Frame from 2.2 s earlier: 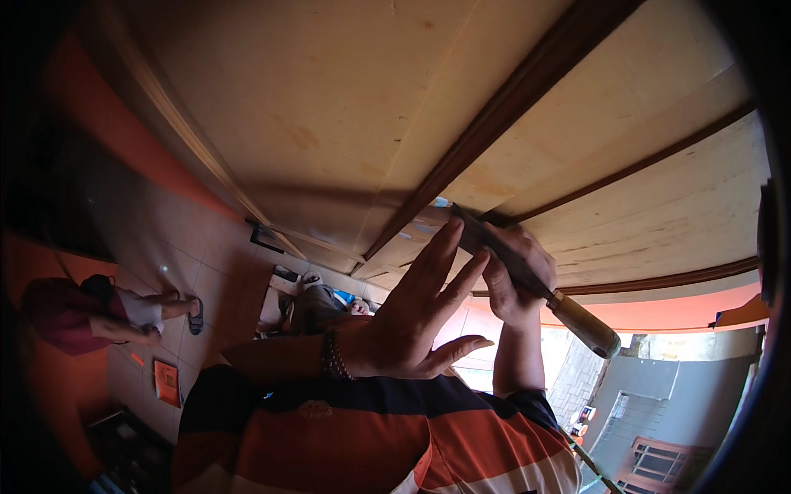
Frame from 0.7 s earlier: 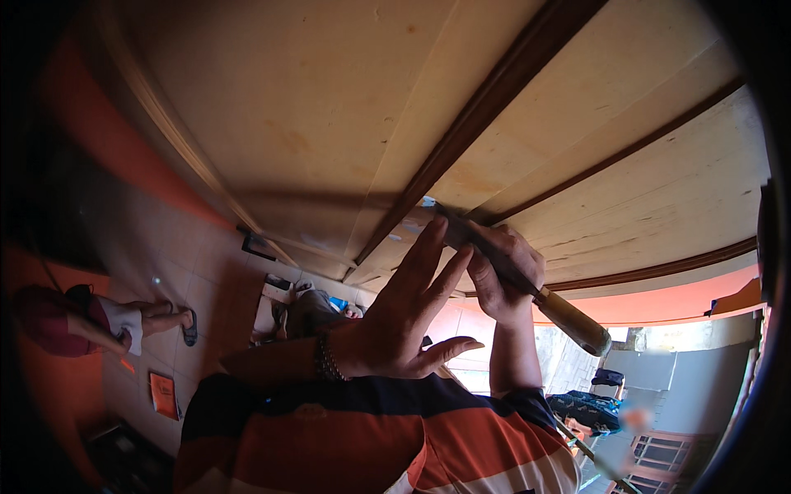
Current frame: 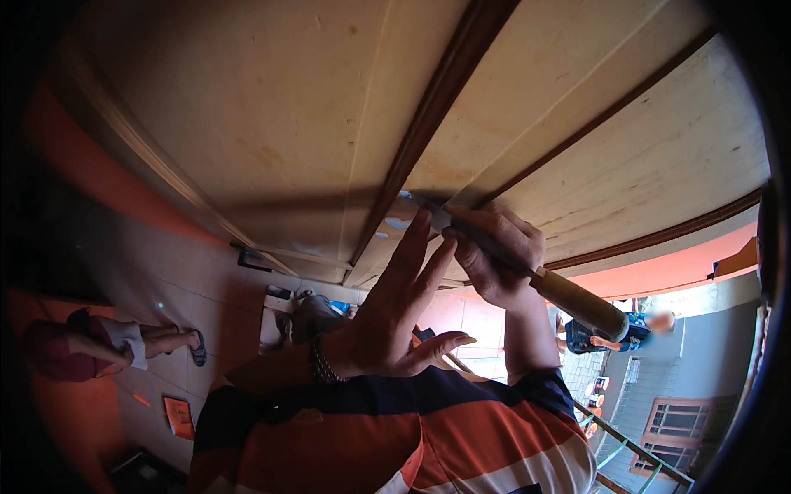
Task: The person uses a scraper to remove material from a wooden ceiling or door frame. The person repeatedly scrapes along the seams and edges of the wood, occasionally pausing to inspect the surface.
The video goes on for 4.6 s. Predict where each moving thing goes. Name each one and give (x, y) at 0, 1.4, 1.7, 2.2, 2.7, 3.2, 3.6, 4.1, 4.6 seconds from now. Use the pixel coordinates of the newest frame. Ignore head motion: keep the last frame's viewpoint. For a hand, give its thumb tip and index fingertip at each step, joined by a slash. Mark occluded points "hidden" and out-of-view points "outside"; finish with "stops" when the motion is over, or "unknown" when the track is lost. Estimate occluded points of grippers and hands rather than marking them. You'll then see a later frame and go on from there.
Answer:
metal scraper with rounded handle: (529, 273) (543, 268) (540, 267) (541, 272) (530, 228) (524, 257) (535, 223) (535, 250) (542, 240)
left hand: (465, 335)/(449, 234) (460, 340)/(442, 233) (462, 340)/(450, 236) (470, 342)/(457, 230) (384, 270)/(376, 236) (409, 194)/(390, 184) (391, 193)/(381, 188) (388, 188)/(372, 187) (389, 213)/(392, 195)
right hand: (455, 236)/(456, 210) (466, 224)/(464, 209) (468, 224)/(472, 209) (463, 228)/(468, 210) (456, 258)/(454, 249) (454, 258)/(454, 245) (465, 227)/(470, 215) (468, 263)/(463, 249) (480, 250)/(471, 239)

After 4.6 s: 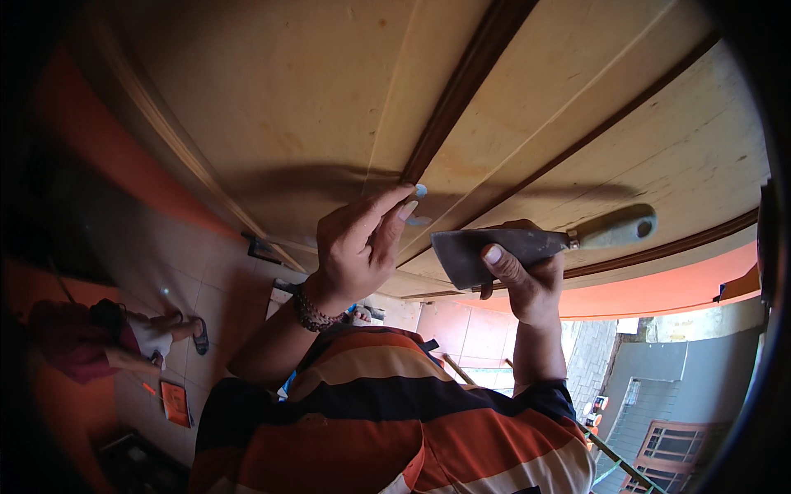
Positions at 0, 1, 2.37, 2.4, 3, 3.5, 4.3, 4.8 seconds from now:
metal scraper with rounded handle: (552, 242) (560, 260) (516, 266) (527, 264) (556, 257) (539, 248) (571, 257) (569, 264)
left hand: (405, 206)/(408, 189) (490, 313)/(491, 266) (464, 326)/(472, 273) (464, 327)/(472, 274) (479, 327)/(487, 270) unknown
right hand: (491, 247)/(483, 238) (464, 220)/(471, 190) (452, 229)/(458, 211) (453, 231)/(460, 214) (457, 222)/(460, 201) (452, 210)/(460, 185) (485, 212)/(492, 198) (483, 220)/(489, 200)

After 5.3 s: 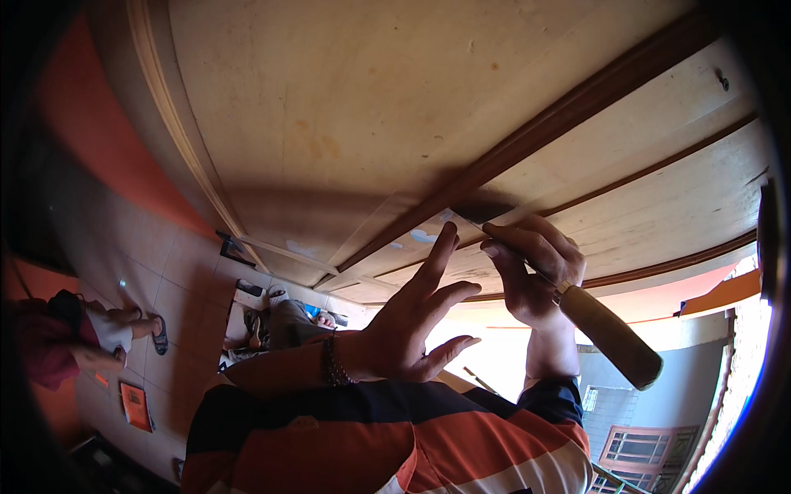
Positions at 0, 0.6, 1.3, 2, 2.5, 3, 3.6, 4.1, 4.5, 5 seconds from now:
metal scraper with rounded handle: (555, 288) (550, 278) (546, 273) (544, 268) (546, 271) (571, 274) (565, 273) (540, 282) (534, 286) (472, 253)
right hand: (484, 243)/(491, 228) (481, 238)/(489, 224) (475, 238)/(480, 223) (475, 234)/(478, 220) (478, 232)/(480, 217) (490, 226)/(494, 214) (494, 235)/(501, 218) (464, 293)/(469, 282) (478, 275)/(471, 269) (430, 277)/(421, 259)

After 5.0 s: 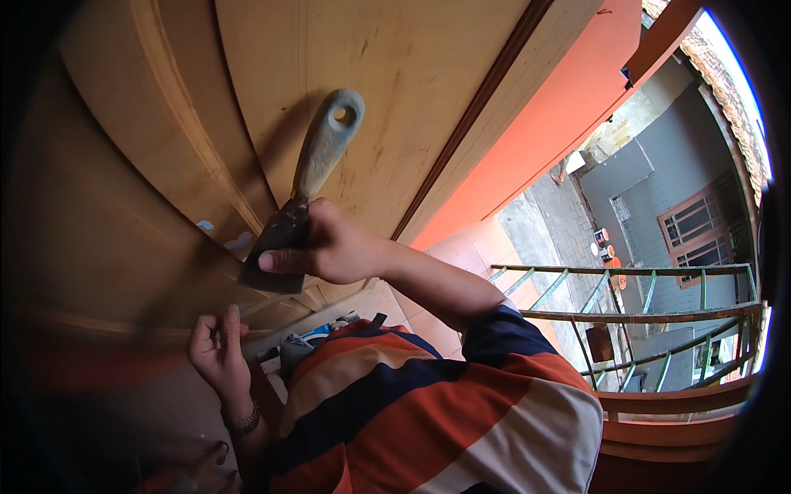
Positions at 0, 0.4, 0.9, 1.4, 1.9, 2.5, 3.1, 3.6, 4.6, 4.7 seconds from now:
metal scraper with rounded handle: (299, 204) (375, 182) (372, 139) (373, 150) (374, 160) (377, 150) (390, 149) (405, 165) (372, 195) (378, 197)
left hand: (232, 311)/(231, 320) (266, 242)/(242, 199) (273, 239)/(238, 189) (275, 238)/(238, 199) (245, 253)/(218, 222) unknown
right hand: (269, 264)/(258, 251) (325, 218)/(326, 210) (323, 166)/(325, 155) (330, 175)/(334, 162) (347, 185)/(344, 173) (335, 179)/(339, 167) (342, 177)/(343, 165) (356, 195)/(359, 178) (307, 237)/(308, 213) (311, 237)/(313, 216)

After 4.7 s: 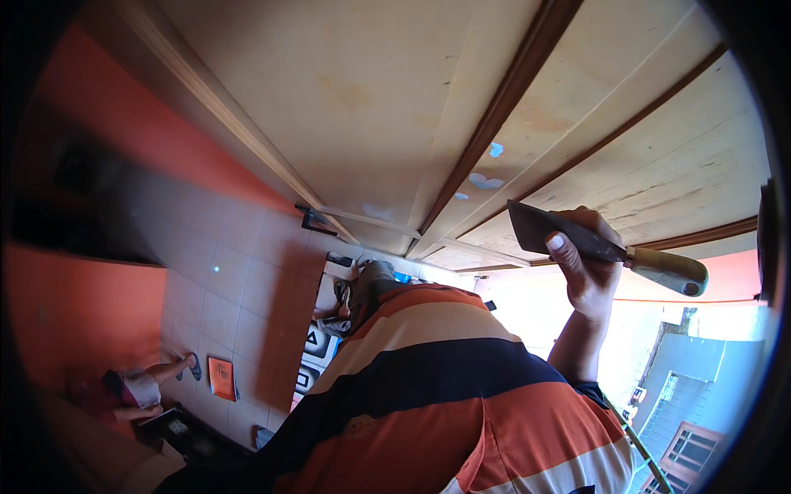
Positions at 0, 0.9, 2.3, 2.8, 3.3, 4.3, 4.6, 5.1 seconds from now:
metal scraper with rounded handle: (612, 252) (604, 240) (600, 241) (599, 243) (603, 244) (599, 245) (599, 251) (605, 237)
left hand: (116, 240)/(100, 227) (89, 268)/(55, 261) (547, 305)/(552, 202) (547, 313)/(553, 208) (552, 316)/(553, 212) (549, 322)/(556, 219) (544, 319)/(548, 219) (555, 310)/(561, 214)
right hand: (549, 237)/(551, 219) (535, 196)/(543, 171) (531, 193)/(530, 170) (527, 195)/(527, 170) (526, 203)/(526, 166) (525, 193)/(525, 174) (516, 201)/(521, 167) (528, 188)/(530, 165)

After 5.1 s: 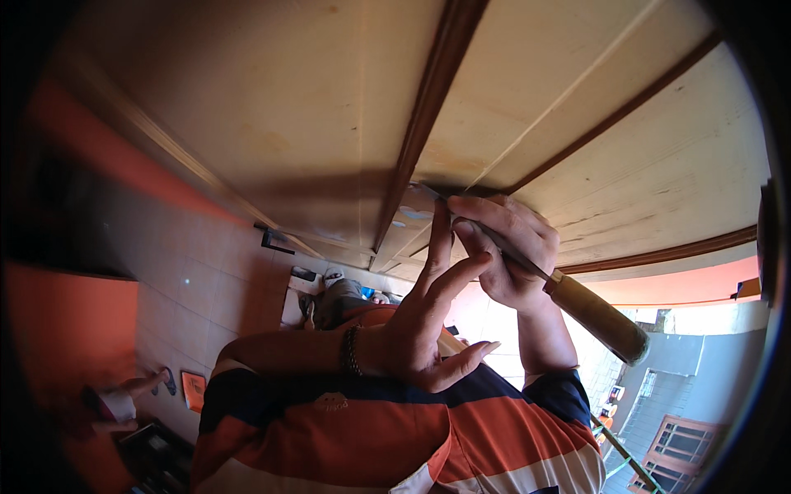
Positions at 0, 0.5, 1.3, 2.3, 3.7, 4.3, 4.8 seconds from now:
metal scraper with rounded handle: (540, 274) (545, 274) (542, 276) (543, 273) (541, 275) (552, 269) (572, 252)
right hand: (457, 224)/(459, 200) (462, 222)/(462, 205) (454, 227)/(454, 204) (458, 224)/(456, 202) (457, 226)/(458, 204) (461, 222)/(460, 200) (462, 210)/(469, 186)

